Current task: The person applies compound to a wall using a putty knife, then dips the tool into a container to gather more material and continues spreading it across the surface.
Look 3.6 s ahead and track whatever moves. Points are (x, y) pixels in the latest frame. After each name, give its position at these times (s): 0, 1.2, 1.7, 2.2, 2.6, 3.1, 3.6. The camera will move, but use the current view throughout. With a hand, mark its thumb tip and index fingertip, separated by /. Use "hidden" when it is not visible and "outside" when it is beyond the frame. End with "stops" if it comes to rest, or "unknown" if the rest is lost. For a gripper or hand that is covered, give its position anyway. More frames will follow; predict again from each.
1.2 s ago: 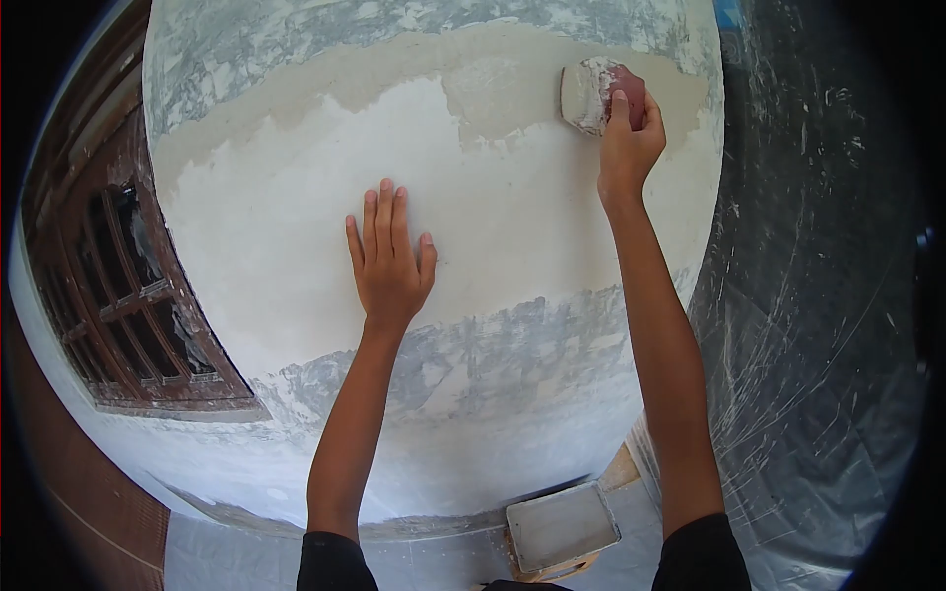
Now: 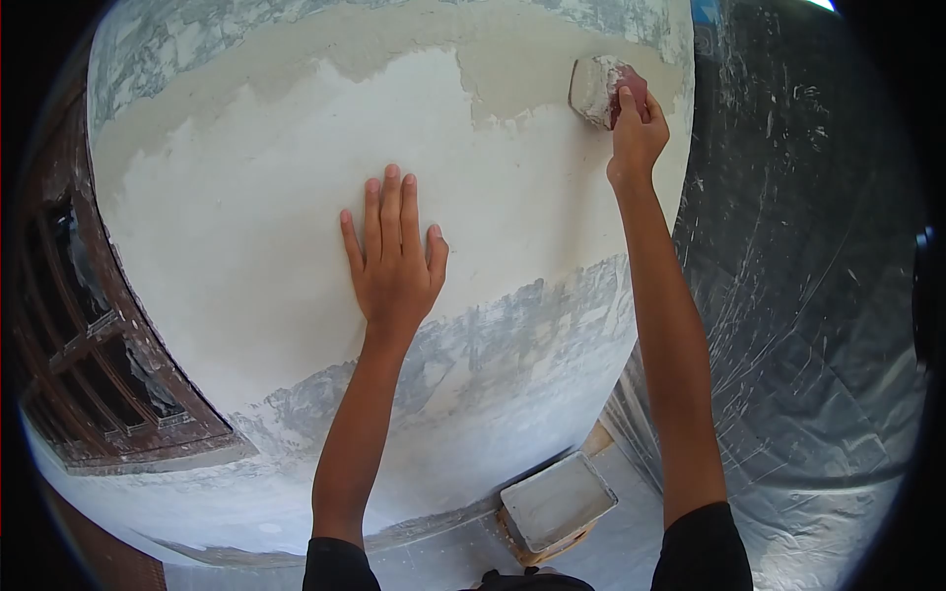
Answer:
red-handled putty knife: (606, 92) (618, 99) (613, 100) (600, 96) (560, 84) (518, 83) (535, 59)
right hand: (615, 86)/(622, 80) (632, 95)/(636, 88) (632, 94)/(634, 87) (619, 92)/(621, 83) (581, 81)/(585, 71) (548, 74)/(557, 56) (566, 49)/(569, 37)

